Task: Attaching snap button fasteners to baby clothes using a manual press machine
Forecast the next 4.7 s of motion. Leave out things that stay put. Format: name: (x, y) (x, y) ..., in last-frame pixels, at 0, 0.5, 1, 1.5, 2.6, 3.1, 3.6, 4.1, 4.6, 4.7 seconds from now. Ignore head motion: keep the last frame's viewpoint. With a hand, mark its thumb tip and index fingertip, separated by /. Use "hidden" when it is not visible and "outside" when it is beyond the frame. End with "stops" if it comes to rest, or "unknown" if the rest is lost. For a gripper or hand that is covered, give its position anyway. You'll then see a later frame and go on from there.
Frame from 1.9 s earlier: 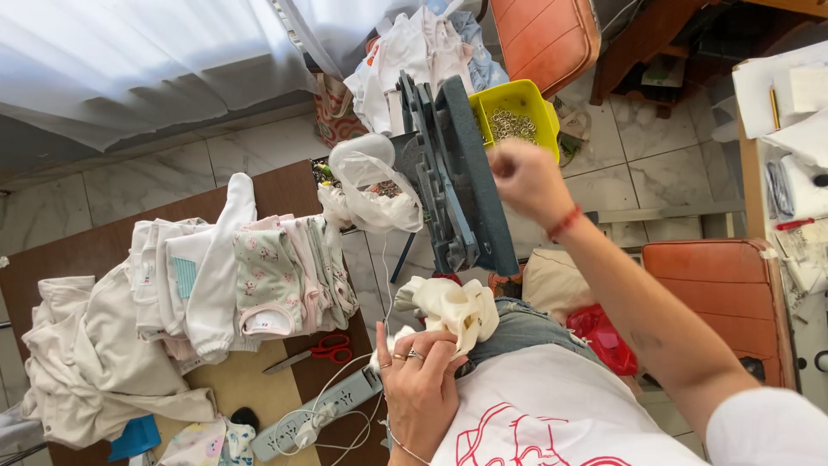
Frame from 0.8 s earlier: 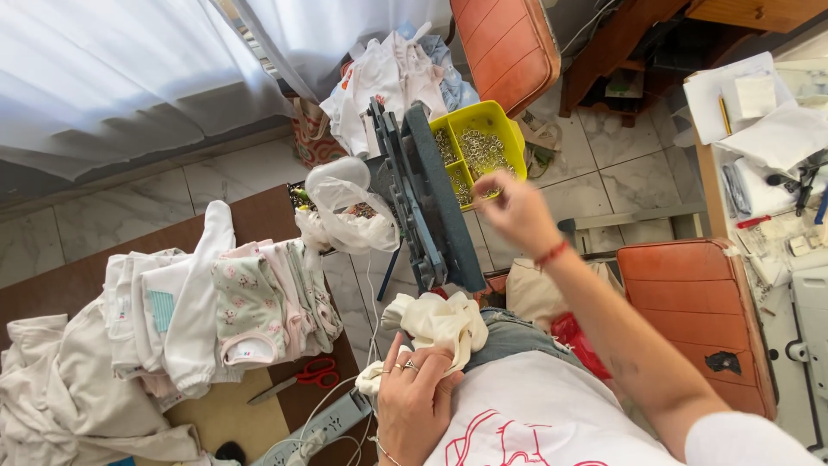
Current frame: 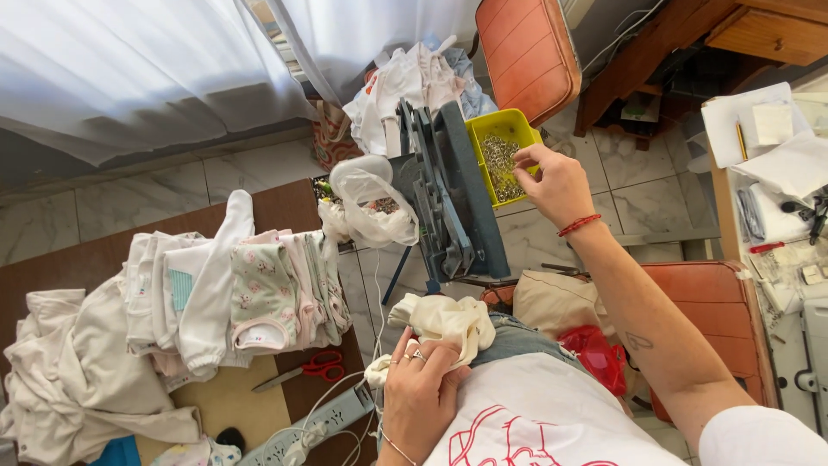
cream baby onesie: (442, 328) (444, 330) (435, 330) (436, 331) (426, 334) (450, 367) (458, 356) (457, 355) (459, 359) (475, 363)
left hand: (465, 361)/(455, 365) (463, 363)/(456, 362) (450, 360)/(444, 360) (451, 360)/(444, 362) (415, 381)/(410, 386) (429, 427)/(428, 435) (497, 380)/(475, 368) (486, 378)/(479, 385) (477, 376)/(465, 374) (470, 360)/(461, 360)
right hand: (517, 171)/(515, 164) (495, 199)/(491, 196) (481, 244)/(483, 252) (480, 252)/(485, 259) (466, 337)/(459, 323) (570, 332)/(562, 326) (569, 325)/(562, 324) (572, 321)/(559, 324) (491, 365)/(490, 362) (484, 348)/(487, 347)

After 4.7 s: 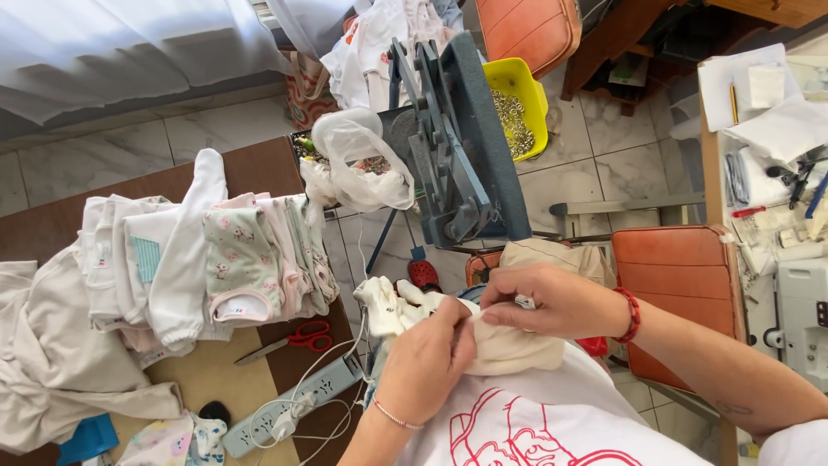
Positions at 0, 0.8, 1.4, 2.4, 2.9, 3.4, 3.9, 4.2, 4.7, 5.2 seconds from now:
cream baby onesie: (476, 334) (456, 267) (457, 261) (445, 260) (445, 322) (478, 303) (481, 302) (488, 300) (487, 293) (485, 300)
left hand: (471, 332)/(461, 331) (432, 248)/(429, 252) (426, 237)/(424, 239) (420, 242)/(420, 240) (455, 347)/(452, 333) (486, 343)/(476, 339) (501, 340)/(483, 344) (498, 341)/(491, 342) (496, 334)/(500, 341) (509, 347)/(487, 350)
right hand: (487, 319)/(488, 317) (463, 244)/(455, 240) (472, 250)/(468, 241) (471, 231)/(468, 206) (478, 324)/(465, 322) (501, 332)/(502, 316) (514, 337)/(499, 332) (508, 318)/(506, 323) (516, 325)/(506, 328) (517, 329)/(502, 329)

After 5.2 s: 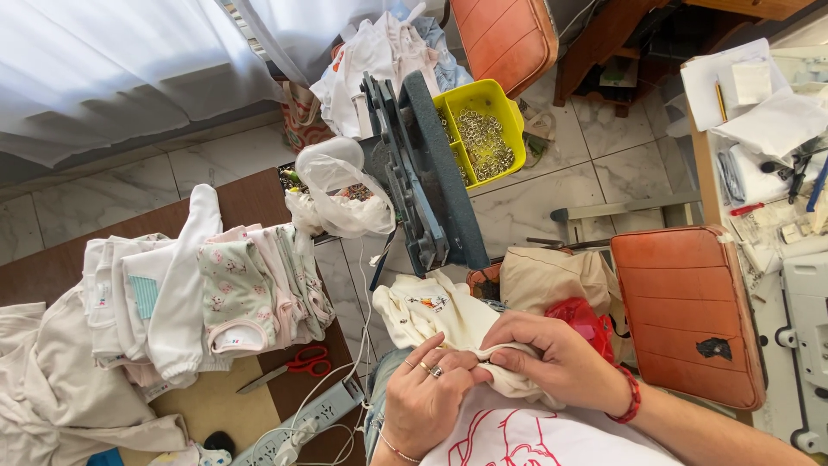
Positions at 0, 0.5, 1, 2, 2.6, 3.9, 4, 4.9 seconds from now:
cream baby onesie: (461, 326) (459, 312) (457, 314) (438, 318) (445, 318) (438, 322) (439, 323) (428, 327)
left hand: (485, 375)/(464, 378) (496, 365)/(474, 332) (489, 355)/(451, 368) (468, 355)/(437, 364) (468, 358)/(436, 367) (468, 358)/(439, 366) (471, 356)/(440, 365) (469, 359)/(446, 356)
right hand: (493, 355)/(481, 355) (496, 351)/(489, 347) (459, 132)/(459, 136) (433, 260)/(432, 258) (487, 153)/(488, 160) (444, 223)/(445, 218) (456, 249)/(449, 227) (489, 383)/(445, 325)

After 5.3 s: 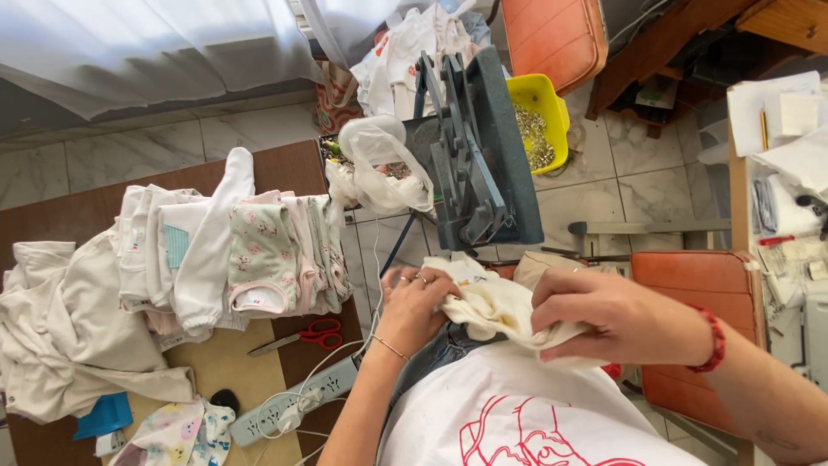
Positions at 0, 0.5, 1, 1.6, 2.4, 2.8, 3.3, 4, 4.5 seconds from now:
cream baby onesie: (498, 307) (468, 327) (430, 342) (427, 357) (422, 365) (405, 365) (419, 368) (396, 376) (388, 373)
left hand: (443, 310)/(457, 298) (410, 367)/(391, 356) (336, 395)/(340, 409) (365, 424)/(340, 437) (358, 443)/(331, 460) (347, 442)/(314, 461) (334, 459)/outside (331, 453)/outside (326, 462)/(323, 453)
right hand: (543, 361)/(540, 333) (530, 392)/(539, 399) (432, 375)/(420, 366) (455, 381)/(435, 353) (452, 410)/(418, 385) (420, 409)/(409, 404) (457, 415)/(438, 384) (408, 425)/(404, 419) (400, 413)/(402, 406)

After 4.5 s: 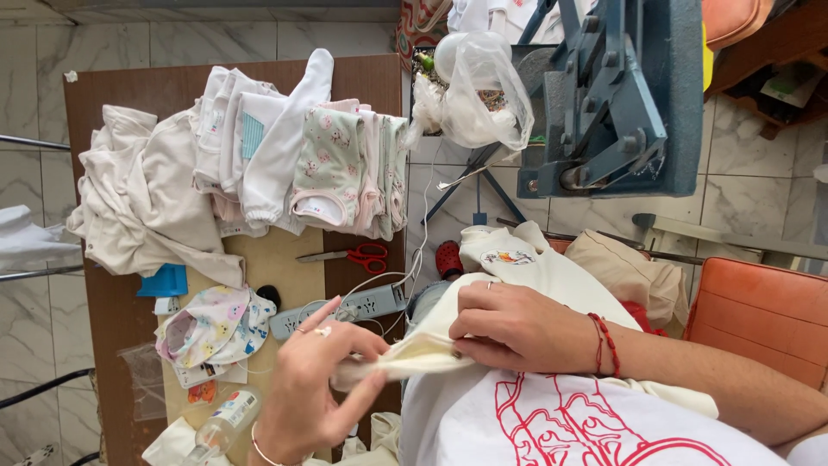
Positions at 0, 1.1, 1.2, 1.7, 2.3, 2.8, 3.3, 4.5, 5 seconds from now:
cream baby onesie: (455, 304) (541, 249) (545, 241) (535, 227) (527, 220) (526, 213) (522, 217) (543, 261) (576, 262)
left hand: (382, 370)/(379, 362) (535, 229)/(528, 229) (537, 226)/(531, 225) (526, 188)/(523, 188) (524, 186)/(515, 190) (524, 186)/(517, 189) (520, 185)/(517, 184) (568, 300)/(558, 306) (577, 306)/(571, 291)
right hand: (457, 346)/(459, 340) (555, 227)/(550, 232) (558, 220)/(551, 227) (550, 190)/(544, 198) (547, 189)/(543, 190) (547, 183)/(546, 186) (538, 182)/(538, 189) (574, 303)/(559, 297) (580, 302)/(579, 292)

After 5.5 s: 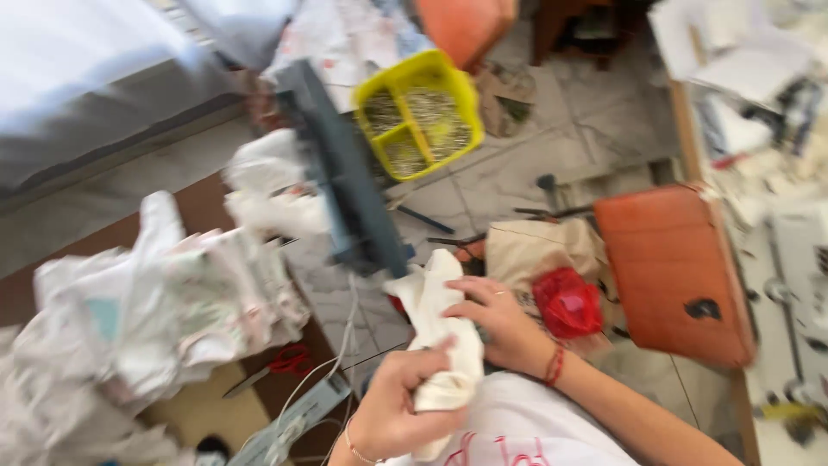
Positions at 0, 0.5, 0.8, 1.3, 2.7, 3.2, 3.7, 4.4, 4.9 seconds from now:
cream baby onesie: (444, 330) (405, 368) (353, 406) (80, 331) (142, 328) stops
cream baby onesie: hidden hidden hidden hidden outside outside outside (341, 377) (371, 341)
left hand: (459, 404)/(433, 404) outside/(345, 436) outside outside outside unknown
right hand: (457, 336)/(448, 316) (442, 406)/(413, 342) (370, 366)/(343, 361) outside outside outside outside (377, 399)/(356, 374) (388, 339)/(398, 342)

